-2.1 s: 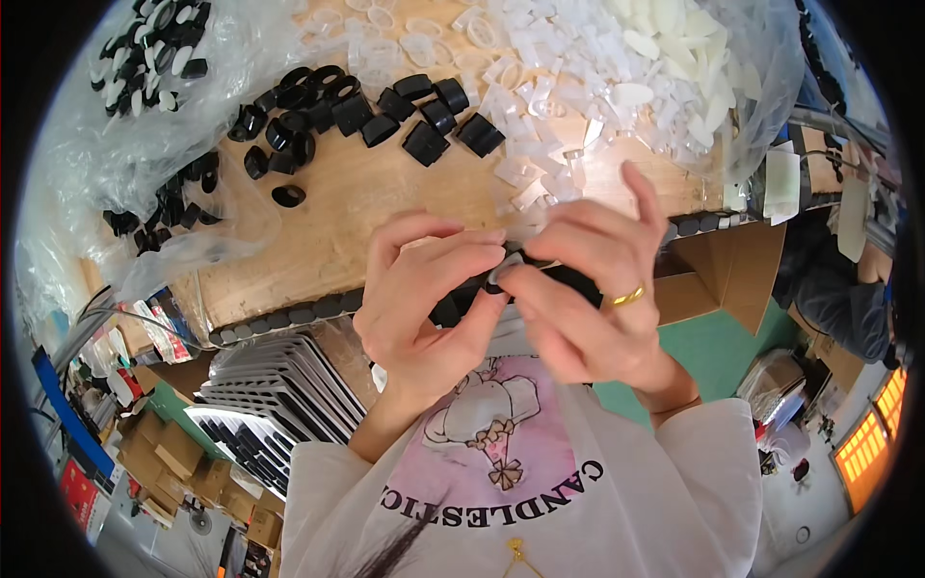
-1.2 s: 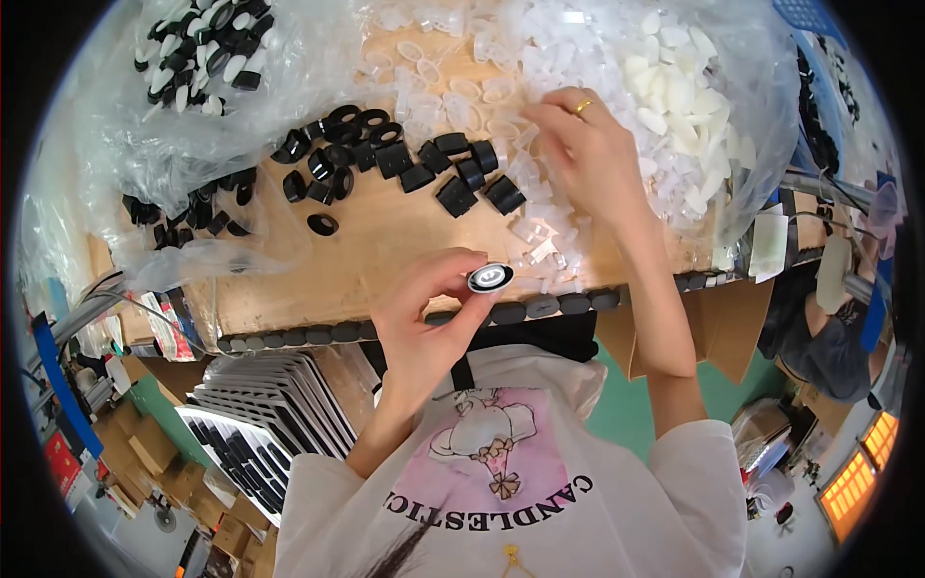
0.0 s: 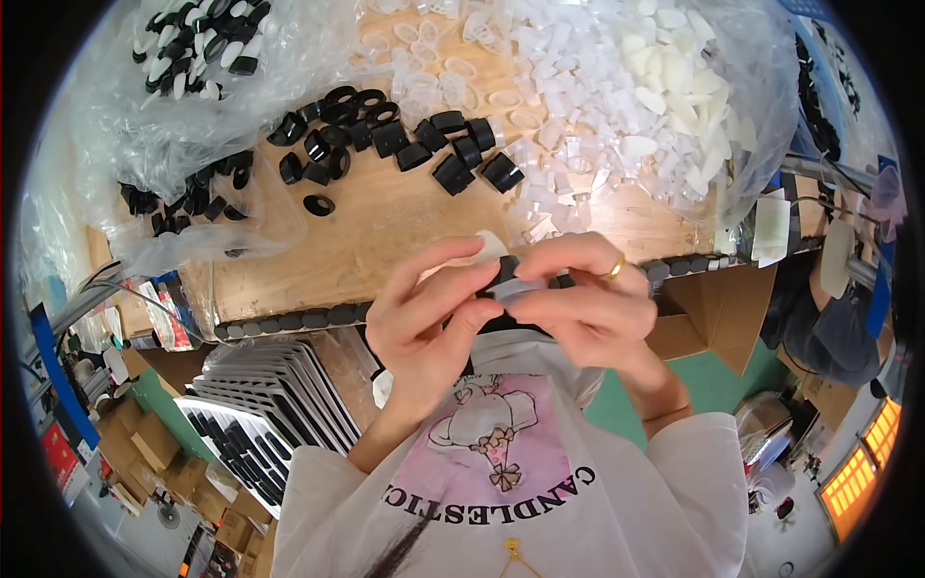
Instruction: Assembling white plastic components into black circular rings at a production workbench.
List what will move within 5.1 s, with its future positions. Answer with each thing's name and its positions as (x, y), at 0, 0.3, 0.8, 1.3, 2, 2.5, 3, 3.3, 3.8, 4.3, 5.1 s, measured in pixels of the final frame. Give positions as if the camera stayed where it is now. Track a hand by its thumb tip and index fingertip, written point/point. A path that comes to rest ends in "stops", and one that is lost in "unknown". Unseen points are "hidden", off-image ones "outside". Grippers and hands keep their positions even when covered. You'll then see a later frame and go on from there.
black oval ring: (502, 272) (500, 268) (493, 266) (504, 337) (509, 339) hidden hidden hidden hidden hidden hidden
white tapered tip: (488, 246) (487, 242) (468, 235) (509, 296) (516, 314) (319, 126) hidden hidden hidden hidden hidden
black oval ring: (449, 179) (449, 179) (449, 179) (449, 179) (449, 179) (449, 179) (451, 173) (435, 187) (470, 289) (477, 302) (497, 249)
white tapered tip: (637, 146) (637, 146) (637, 146) (637, 146) (637, 146) (637, 146) (633, 162) (592, 189) (510, 313) (505, 314) (527, 248)
left hand: (498, 301)/(486, 259) (513, 315)/(489, 267) (490, 293)/(479, 263) (486, 338)/(496, 334) (479, 345)/(492, 342) (292, 171)/(286, 154) (448, 191)/(434, 159) (444, 206)/(432, 171) (460, 345)/(458, 254) (467, 359)/(468, 266) (491, 286)/(478, 248)
right hand: (522, 307)/(520, 304) (511, 296)/(519, 291) (504, 287)/(522, 263) (529, 355)/(549, 311) (513, 304)/(531, 301) (554, 234)/(567, 176) (625, 179)/(634, 157) (587, 204)/(600, 177) (531, 317)/(541, 318) (530, 316)/(532, 322) (509, 277)/(529, 252)

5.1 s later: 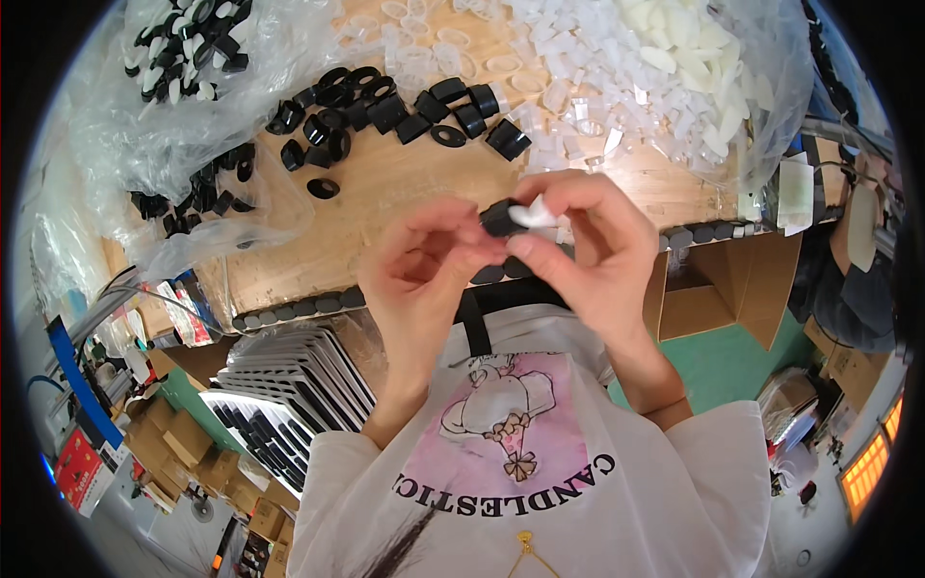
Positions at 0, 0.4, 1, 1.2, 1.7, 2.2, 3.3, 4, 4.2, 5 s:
black oval ring: (502, 218) (517, 210) (505, 257) (503, 262) (502, 258) (484, 236) (502, 293) (492, 253) (479, 244) (505, 286)
white tapered tip: (532, 215) (521, 208) (505, 255) (504, 262) (505, 257) (485, 236) (480, 270) (492, 253) (479, 244) (490, 249)
clear oval collar: hidden hidden hidden hidden hidden hidden hidden hidden (584, 118) (508, 302)
left hand: (497, 258)/(481, 219) (492, 240)/(481, 231) (481, 258)/(473, 249) (473, 248)/(468, 236) (491, 256)/(485, 240) (486, 261)/(474, 224) (483, 295)/(472, 265) (478, 267)/(464, 238) (474, 262)/(455, 230) (496, 299)/(486, 270)
right hand: (516, 248)/(534, 220) (523, 240)/(571, 177) (516, 284)/(614, 243) (520, 294)/(618, 256) (521, 291)/(613, 251) (558, 245)/(547, 223) (538, 297)/(533, 304) (590, 190)/(592, 172) (603, 137)/(603, 123) (529, 304)/(539, 258)

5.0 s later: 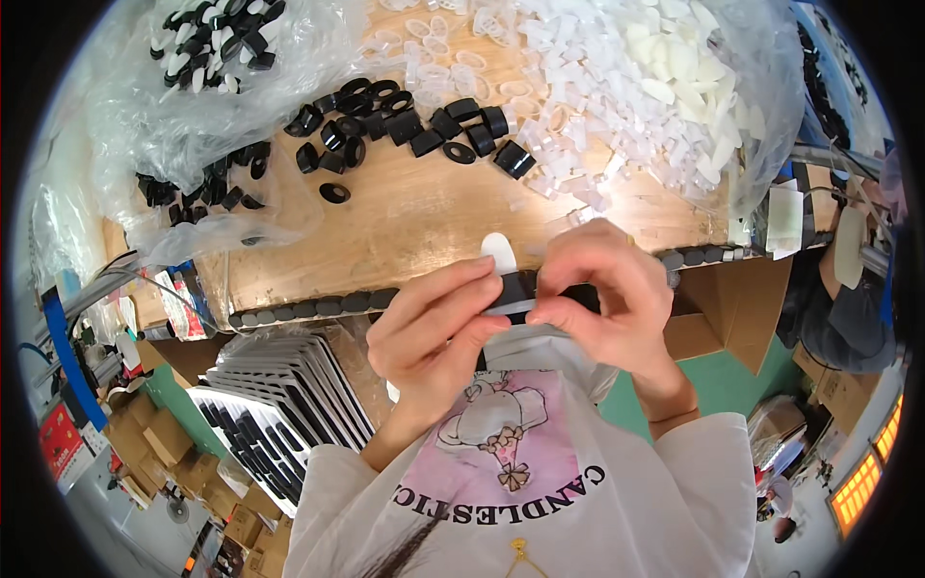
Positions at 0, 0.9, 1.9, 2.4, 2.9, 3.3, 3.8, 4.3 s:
black oval ring: (510, 289) (525, 343) hidden hidden hidden hidden hidden hidden
white tapered tip: (499, 253) (526, 315) hidden hidden hidden hidden hidden hidden
black oval ring: (426, 142) (426, 142) (426, 142) (426, 142) (426, 142) (426, 142) (485, 297) (497, 324)
white tapered tip: hidden hidden hidden (635, 152) (626, 222) (634, 201) (518, 311) (513, 330)
black oval ring: (445, 124) (445, 124) (445, 132) (466, 171) stops
left hand: (497, 306)/(491, 276) (498, 344)/(509, 349) (457, 152)/(454, 117) (596, 181)/(603, 159) (616, 225)/(627, 196) (463, 259)/(460, 224) (489, 328)/(467, 277) (493, 351)/(460, 300)
right hand: (530, 310)/(541, 266) (506, 300)/(531, 300) (666, 98)/(671, 79) (655, 156)/(665, 150) (636, 242)/(661, 220) (647, 216)/(655, 202) (537, 320)/(555, 310) (525, 336)/(543, 329)

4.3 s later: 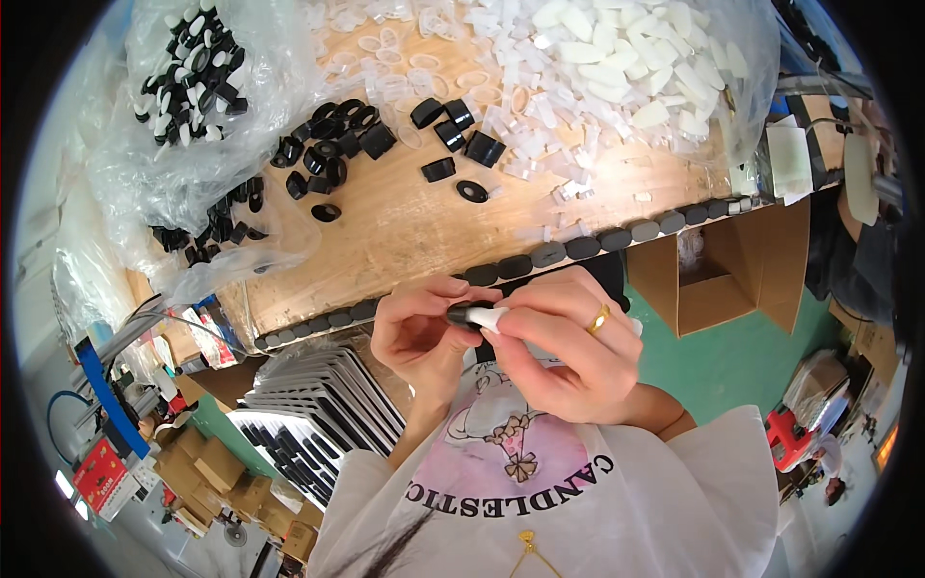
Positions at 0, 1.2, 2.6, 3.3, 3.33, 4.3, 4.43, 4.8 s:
black oval ring: (467, 314) (495, 324) (502, 284) (504, 297) (503, 296) (472, 254) (471, 244) (479, 236)
white tapered tip: (488, 318) (487, 318) (504, 284) (510, 294) (509, 293) (476, 254) (475, 244) (482, 236)
small translucent insert: hidden hidden (535, 283) (512, 295) (512, 294) hidden hidden hidden
clear oval collar: hidden hidden hidden hidden hidden hidden (525, 109) (512, 207)
left hand: (476, 340)/(440, 295) (465, 301)/(460, 291) (501, 296)/(483, 259) (511, 313)/(494, 278) (509, 311)/(491, 277) (479, 273)/(459, 235) (479, 266)/(458, 229) (483, 258)/(465, 218)
right hand: (506, 323)/(514, 314) (507, 346)/(547, 294) (555, 286)/(560, 279) (544, 310)/(525, 296) (545, 307)/(526, 293) (528, 92)/(512, 85) (543, 96)/(526, 89) (543, 209)/(523, 196)

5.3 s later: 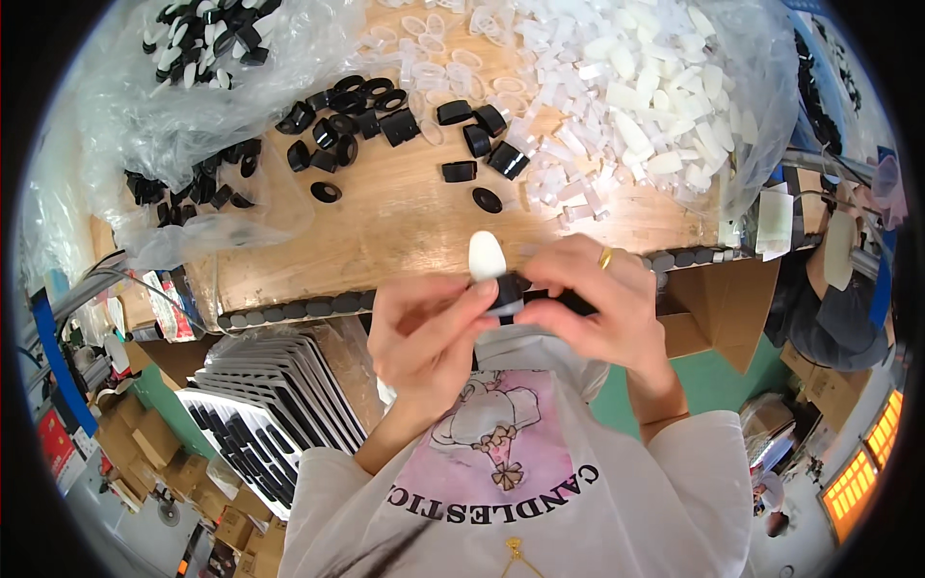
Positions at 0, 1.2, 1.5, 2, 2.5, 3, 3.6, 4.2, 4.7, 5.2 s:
black oval ring: (504, 290) (289, 179) hidden hidden hidden hidden hidden hidden hidden hidden
white tapered tip: (487, 256) (291, 145) hidden hidden hidden hidden hidden hidden hidden hidden
black oval ring: (487, 199) (487, 199) (487, 199) (487, 199) (491, 202) (496, 240) (497, 269) (528, 265) (524, 297) (526, 306)
white tapered tip: hidden (637, 133) (641, 137) (539, 235) (591, 220) (565, 255) (530, 272) (533, 263) (529, 297) (531, 306)
left hand: (480, 303)/(485, 284) (266, 208)/(252, 186) (249, 95)/(228, 44) (524, 248)/(533, 207) (492, 220)/(480, 190) (480, 255)/(491, 210) (487, 288)/(485, 240) (492, 276)/(479, 222) (505, 300)/(491, 271) (500, 296)/(494, 277)
right hand: (516, 320)/(531, 271) (614, 188)/(643, 161) (642, 152)/(658, 140) (573, 267)/(592, 236) (596, 237)/(604, 221) (573, 272)/(588, 258) (525, 291)/(547, 268) (526, 288)/(606, 224) (516, 314)/(602, 267) (523, 331)/(612, 272)

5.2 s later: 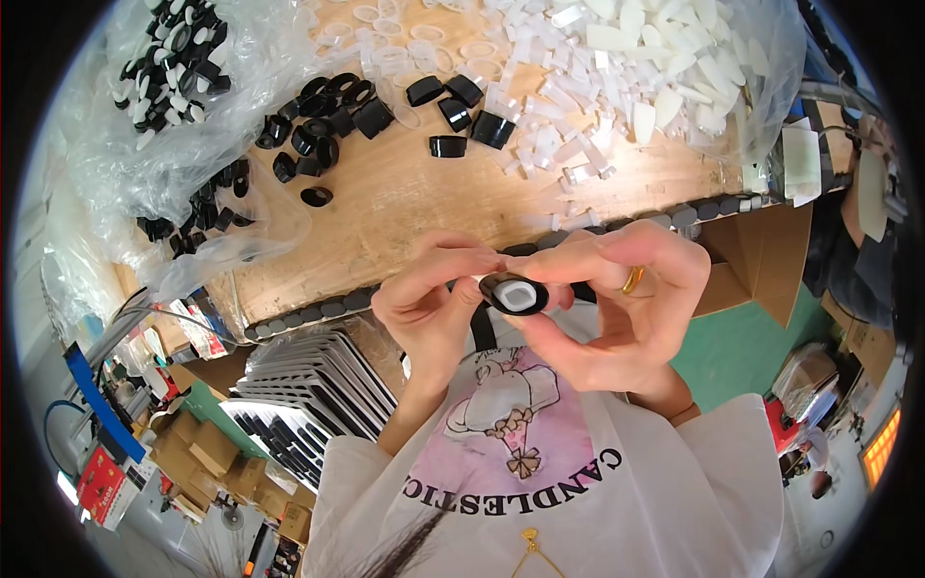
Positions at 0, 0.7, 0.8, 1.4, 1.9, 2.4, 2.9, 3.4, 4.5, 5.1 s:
black oval ring: (515, 293) (511, 285) (499, 272) (489, 263) (523, 260) (514, 271) (509, 273) (487, 250) (478, 286) (474, 311)
white tapered tip: (516, 295) (511, 283) (499, 270) (486, 261) (517, 262) (505, 273) (503, 271) (478, 252) (451, 240) (465, 261)
small translucent insert: hidden hidden hidden (560, 138) (531, 252) (526, 275) (519, 266) hidden hidden hidden
left hand: (494, 280)/(488, 260) (505, 295)/(496, 258) (502, 292)/(490, 254) (483, 270)/(464, 238) (509, 278)/(491, 246) (509, 288)/(489, 260) (500, 282)/(485, 261) (483, 269)/(460, 240) (464, 296)/(452, 274) (448, 322)/(448, 323)
right hand: (518, 319)/(598, 250) (523, 307)/(534, 239) (534, 267)/(544, 209) (586, 132)/(586, 122) (577, 264)/(558, 248) (551, 285)/(549, 274) (549, 274)/(527, 261) (547, 217)/(527, 186) (502, 304)/(508, 250) (489, 320)/(501, 282)

